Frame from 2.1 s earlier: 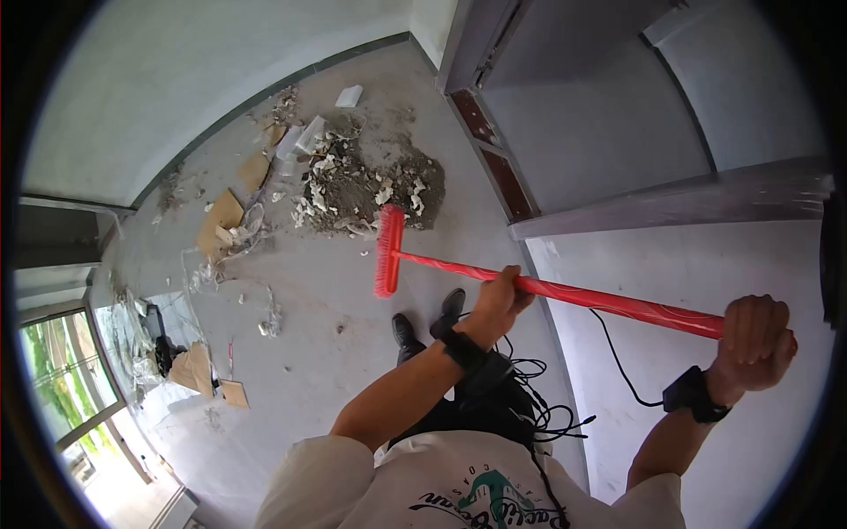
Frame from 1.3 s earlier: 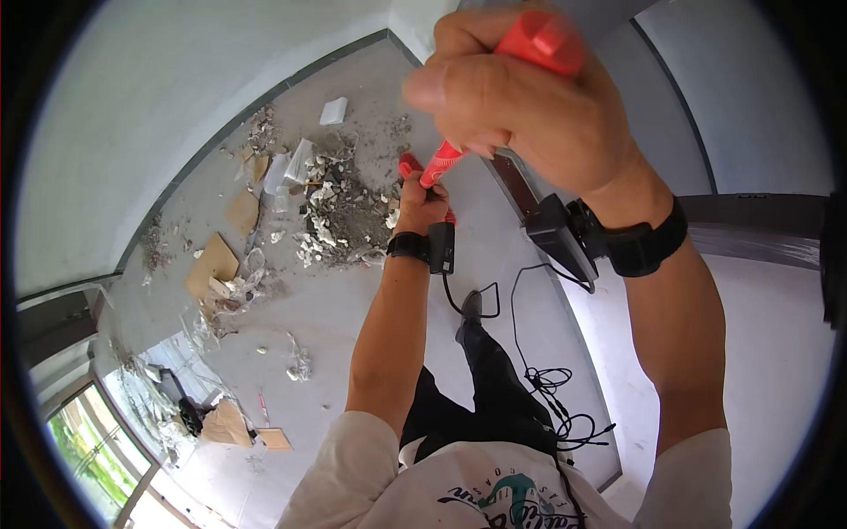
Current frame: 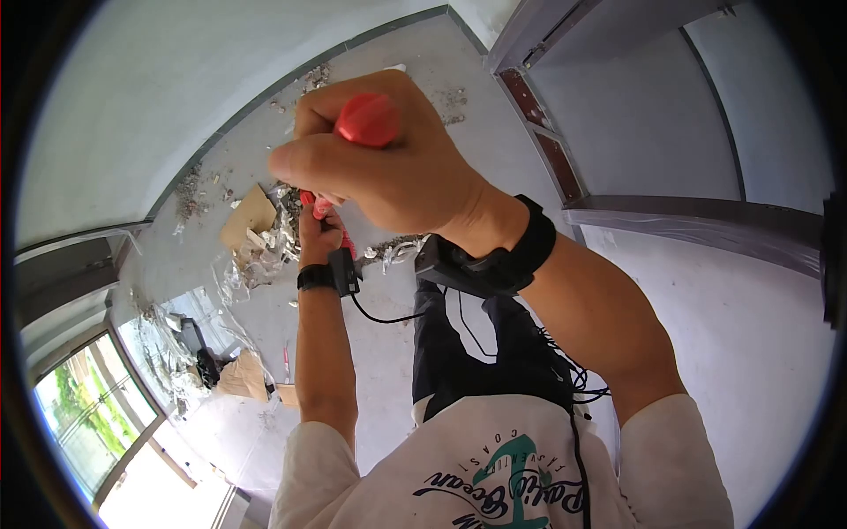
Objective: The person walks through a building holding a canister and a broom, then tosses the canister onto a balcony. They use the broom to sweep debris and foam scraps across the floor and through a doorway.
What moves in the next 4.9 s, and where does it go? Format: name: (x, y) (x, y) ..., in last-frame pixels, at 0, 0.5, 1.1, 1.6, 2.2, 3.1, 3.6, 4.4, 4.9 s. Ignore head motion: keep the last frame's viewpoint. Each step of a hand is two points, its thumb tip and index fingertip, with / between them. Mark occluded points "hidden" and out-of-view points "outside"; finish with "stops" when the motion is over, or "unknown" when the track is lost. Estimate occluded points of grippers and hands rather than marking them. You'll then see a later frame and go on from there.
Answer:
red broom: (322, 208) (563, 236) (663, 244) (619, 264) (625, 187) (274, 30) outside outside outside
left hand: (320, 199)/(320, 202) (557, 218)/(565, 223) (669, 239)/(671, 243) (563, 242)/(563, 246) (617, 179)/(621, 187) (287, 77)/(286, 78) (368, 35)/(374, 33) outside outside
right hand: (294, 162)/(330, 179) (827, 267)/(813, 279) (787, 324)/(784, 317) (730, 294)/(732, 297) (815, 231)/(806, 240) outside outside outside outside

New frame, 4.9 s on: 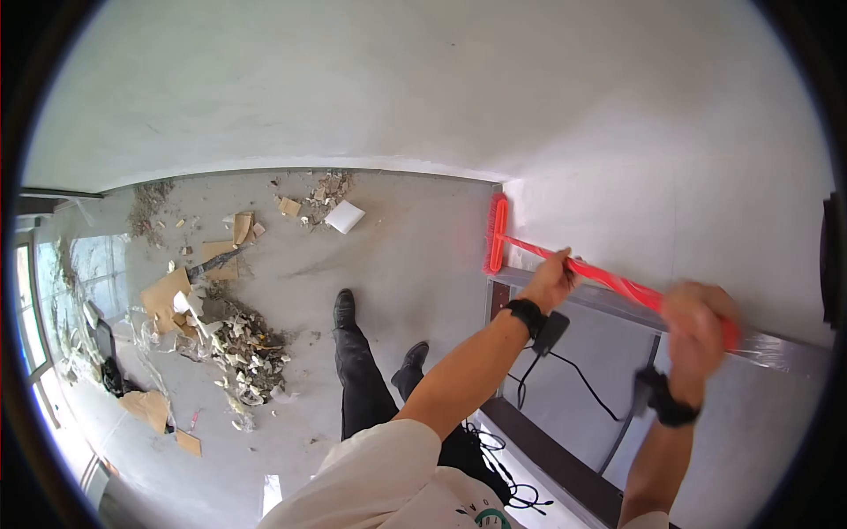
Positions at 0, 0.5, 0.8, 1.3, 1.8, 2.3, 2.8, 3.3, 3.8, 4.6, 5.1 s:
red broom: (562, 261) (529, 233) (427, 215) (45, 313) (414, 314) (612, 385) (600, 439) (613, 433) (585, 472) (562, 473) (422, 501)
left hand: (564, 245)/(571, 253) (541, 231)/(540, 235) (412, 198)/(410, 202) (197, 262)/(198, 270) (397, 257)/(404, 271) (594, 350)/(593, 356) (556, 408)/(557, 413) (587, 406)/(585, 409) (566, 465)/(563, 468) (541, 436)/(541, 439) (398, 438)/(396, 443)
right hand: (689, 308)/(685, 328) (628, 295)/(657, 310) (289, 213)/(348, 209) unknown

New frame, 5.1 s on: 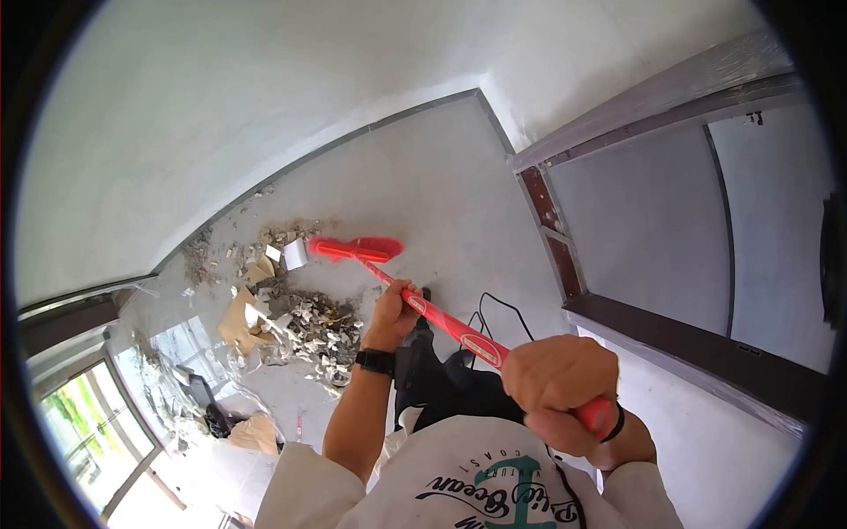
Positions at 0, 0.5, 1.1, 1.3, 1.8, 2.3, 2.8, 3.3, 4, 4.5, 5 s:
red broom: (404, 294) (568, 271) (558, 413) (574, 449) (581, 440) (538, 506) (552, 479) (613, 504) (552, 505) (539, 410) (515, 323)
left hand: (410, 280)/(409, 285) (589, 273)/(590, 278) (530, 363)/(530, 367) (557, 413)/(557, 415) (575, 407)/(573, 409) (537, 478)/(535, 482) (559, 451)/(558, 453) (610, 483)/(609, 485) (550, 473)/(551, 474) (571, 387)/(578, 386) (581, 304)/(582, 305)
right hand: (535, 418)/(560, 415) (707, 451)/(712, 441) (636, 483)/(642, 483) (654, 517)/(656, 512) (604, 516)/(612, 515) outside outside outside (643, 519)/(639, 522) (685, 437)/(688, 429) (687, 294)/(692, 287)

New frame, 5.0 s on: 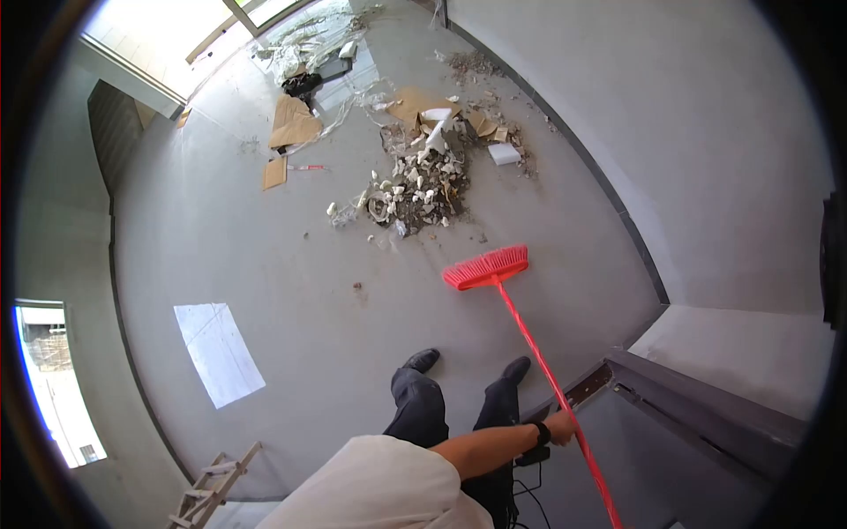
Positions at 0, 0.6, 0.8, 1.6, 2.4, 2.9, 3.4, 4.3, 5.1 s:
red broom: (543, 364) (574, 280) (566, 251) (455, 144) (307, 62) (394, 144) (533, 310) (341, 254) (326, 317)
pile of dirt and foam scraps: (420, 185) (420, 185) (420, 185) (353, 96) (253, 73) (241, 112) (241, 112) (249, 236) (200, 205)
left hand: (578, 426)/(575, 429) (411, 364)/(415, 365) (414, 396)/(417, 396) (428, 366)/(433, 368) (523, 453)/(528, 450) (417, 448)/(423, 447) (397, 470)/(402, 470) (349, 511)/(355, 509) (326, 506)/(332, 505)
right hand: (631, 520)/(631, 525) (682, 373)/(687, 382) (686, 330)/(694, 341) (576, 178)/(590, 189) (363, 42)/(376, 43) (569, 167)/(584, 180) (712, 395)/(717, 406) (432, 289)/(452, 307) (437, 408)/(455, 425)

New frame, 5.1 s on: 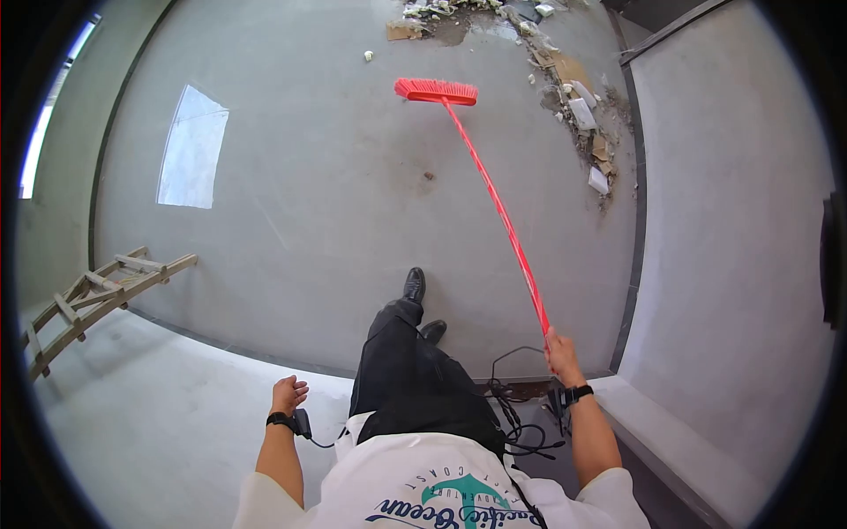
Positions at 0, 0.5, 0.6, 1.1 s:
red broom: (492, 192) (466, 83) (471, 73) (476, 285)
left hand: (293, 377)/(297, 378) (252, 289)/(256, 293) (245, 266)/(249, 271) (251, 341)/(254, 344)
right hand: (551, 328)/(546, 349) (500, 156)/(498, 180) (508, 151)/(506, 176) (534, 461)/(533, 472)

